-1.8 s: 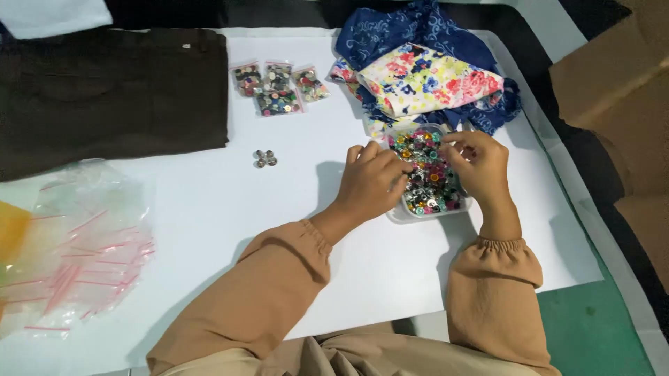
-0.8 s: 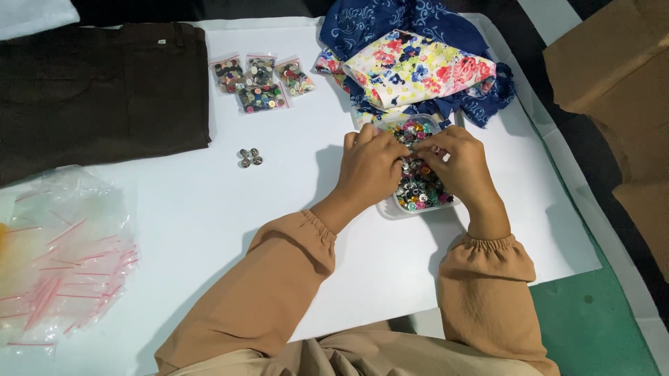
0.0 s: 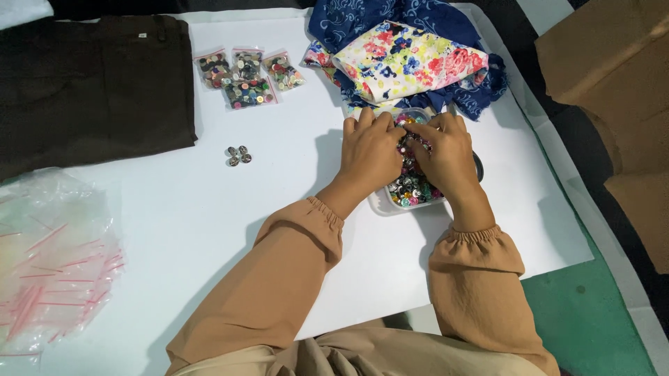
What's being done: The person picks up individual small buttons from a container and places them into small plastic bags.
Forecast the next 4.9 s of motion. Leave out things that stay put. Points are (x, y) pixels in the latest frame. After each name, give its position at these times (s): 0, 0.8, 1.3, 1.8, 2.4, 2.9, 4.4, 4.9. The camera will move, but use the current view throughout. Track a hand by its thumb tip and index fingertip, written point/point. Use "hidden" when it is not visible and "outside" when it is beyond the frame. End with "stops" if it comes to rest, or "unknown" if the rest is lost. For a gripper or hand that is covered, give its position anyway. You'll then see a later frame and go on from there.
silver button: hidden hidden hidden hidden (339, 148) (228, 168) (233, 168) (233, 168)
left hand: (394, 147)/(401, 135) (400, 125)/(403, 125) (389, 131)/(395, 126) (388, 136)/(396, 130) (337, 154)/(344, 142) (221, 172)/(220, 158) (355, 173)/(359, 165) (387, 149)/(386, 144)
right hand: (414, 141)/(410, 126) (406, 130)/(406, 126) (410, 143)/(408, 139) (406, 148)/(403, 142) (375, 132)/(372, 133) (255, 163)/(255, 162) (405, 114)/(402, 111) (413, 138)/(414, 135)

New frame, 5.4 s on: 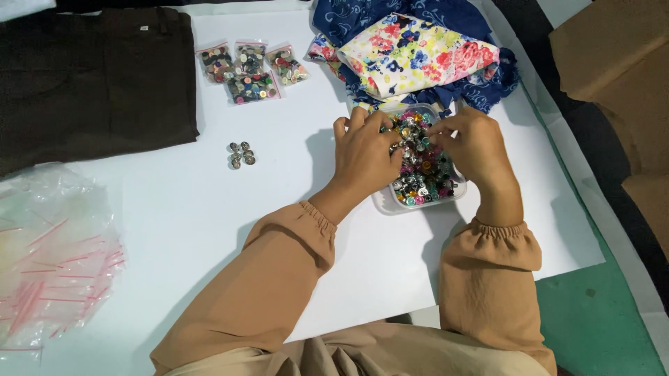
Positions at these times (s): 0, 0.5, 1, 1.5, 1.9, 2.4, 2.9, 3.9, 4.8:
small clear zip bag: hidden hidden hidden hidden hidden hidden hidden (47, 268) (7, 284)
silver button: hidden hidden hidden (276, 152) (229, 171) (239, 172) (234, 177) stops
silver button: hidden hidden hidden (355, 131) (250, 154) (244, 169) (247, 175) stops
left hand: (397, 152)/(395, 146) (398, 151)/(397, 148) (401, 146)/(397, 146) (272, 157)/(268, 160) (223, 176)/(224, 178) (234, 177)/(232, 179) (216, 176)/(214, 173) (49, 285)/(32, 257) (19, 283)/outside
right hand: (434, 139)/(432, 132) (426, 149)/(425, 142) (424, 150)/(422, 141) (352, 127)/(348, 127) (262, 149)/(261, 151) (256, 162)/(256, 164) (260, 147)/(257, 146) (76, 279)/(63, 261) (27, 262)/(18, 262)

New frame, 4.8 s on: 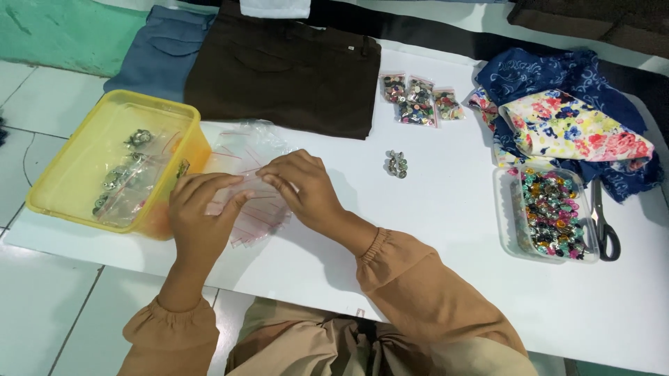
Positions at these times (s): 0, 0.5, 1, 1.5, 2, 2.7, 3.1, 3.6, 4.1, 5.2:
small clear zip bag: (247, 186) (348, 138) (372, 151) (375, 163) stops
left hand: (250, 188)/(241, 181) (351, 142)/(351, 138) (363, 154)/(364, 154) (392, 178)/(374, 150) (389, 175)/(383, 148) (387, 171)/(378, 146) (386, 172)/(377, 147) (387, 173)/(376, 149) stops
right hand: (265, 176)/(259, 174) (364, 126)/(357, 130) (390, 144)/(388, 138) (385, 162)/(379, 156) (394, 157)/(389, 149) (396, 177)/(394, 167) (399, 174)/(395, 170) (384, 155)/(382, 144) (401, 165)/(400, 157) (398, 148)/(396, 137)

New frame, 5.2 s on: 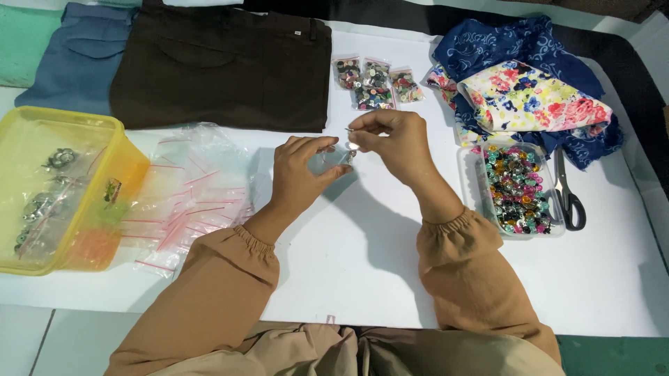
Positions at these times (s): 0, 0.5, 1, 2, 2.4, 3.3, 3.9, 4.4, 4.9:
small clear zip bag: (332, 158) (331, 156) (331, 155) (329, 154) (329, 152) (330, 154) (330, 159) (334, 166) (318, 182)
left hand: (351, 167)/(336, 142) (350, 165)/(333, 139) (347, 166)/(335, 137) (349, 163)/(329, 141) (347, 162)/(331, 136) (348, 163)/(331, 139) (337, 152)/(319, 117) (332, 145)/(338, 133) (333, 199)/(326, 170)
right hand: (355, 138)/(352, 126) (340, 139)/(340, 129) (362, 148)/(351, 143) (326, 144)/(326, 134) (351, 161)/(344, 146) (341, 145)/(337, 127) (344, 142)/(329, 129) (335, 153)/(336, 143) (321, 163)/(320, 142)

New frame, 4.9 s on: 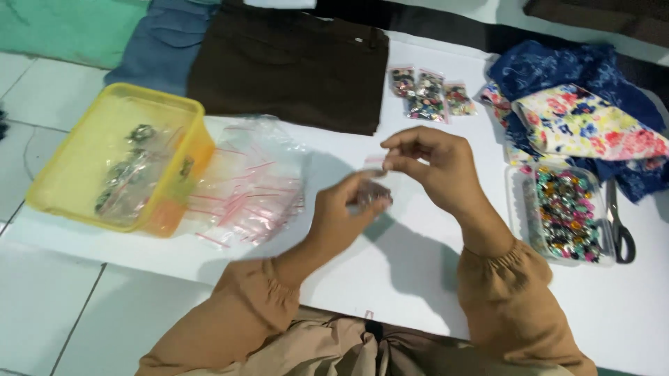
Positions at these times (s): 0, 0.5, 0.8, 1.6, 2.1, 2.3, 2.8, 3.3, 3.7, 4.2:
small clear zip bag: (374, 184) (164, 173) (128, 150) (143, 160) hidden hidden hidden hidden hidden hidden
left hand: (387, 202)/(383, 174) (161, 172)/(167, 161) (110, 150)/(121, 148) (110, 146)/(123, 149) (353, 170)/(351, 175) (457, 195)/(456, 198) (541, 203)/(543, 203) (551, 220)/(555, 212) (552, 213)/(556, 211) (551, 207)/(564, 198)
right hand: (382, 167)/(383, 147) (186, 180)/(182, 175) (150, 151)/(143, 153) (165, 129)/(154, 129) (397, 182)/(390, 178) (505, 184)/(501, 177) (585, 216)/(578, 200) (568, 228)/(565, 215) (568, 221)/(565, 212) (579, 219)/(572, 201)

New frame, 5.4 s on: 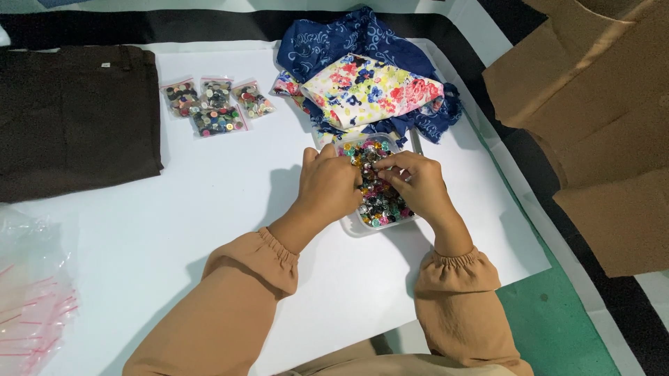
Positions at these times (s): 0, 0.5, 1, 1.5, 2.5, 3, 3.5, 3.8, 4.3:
amber button: hidden hidden (235, 199) (205, 198) (206, 192) (206, 192) (206, 192) (206, 192) hidden
amber button: hidden hidden (260, 197) (212, 198) (222, 192) (222, 192) (222, 192) (222, 192) hidden
amber button: hidden hidden hidden hidden hidden hidden (362, 158) (326, 173) (199, 198)
amber button: hidden hidden hidden hidden hidden hidden hidden (354, 148) (218, 197)
left hand: (356, 192)/(355, 187) (358, 179)/(366, 161) (235, 204)/(243, 179) (202, 200)/(201, 173) (348, 180)/(351, 171) (357, 171)/(352, 167) (361, 163)/(362, 155) (330, 178)/(327, 171) (194, 209)/(191, 201)
right hand: (383, 173)/(375, 164) (374, 171)/(369, 163) (263, 200)/(254, 194) (216, 198)/(211, 193) (376, 149)/(370, 141) (371, 164)/(366, 154) (368, 158)/(370, 149) (354, 151)/(357, 145) (228, 202)/(225, 194)

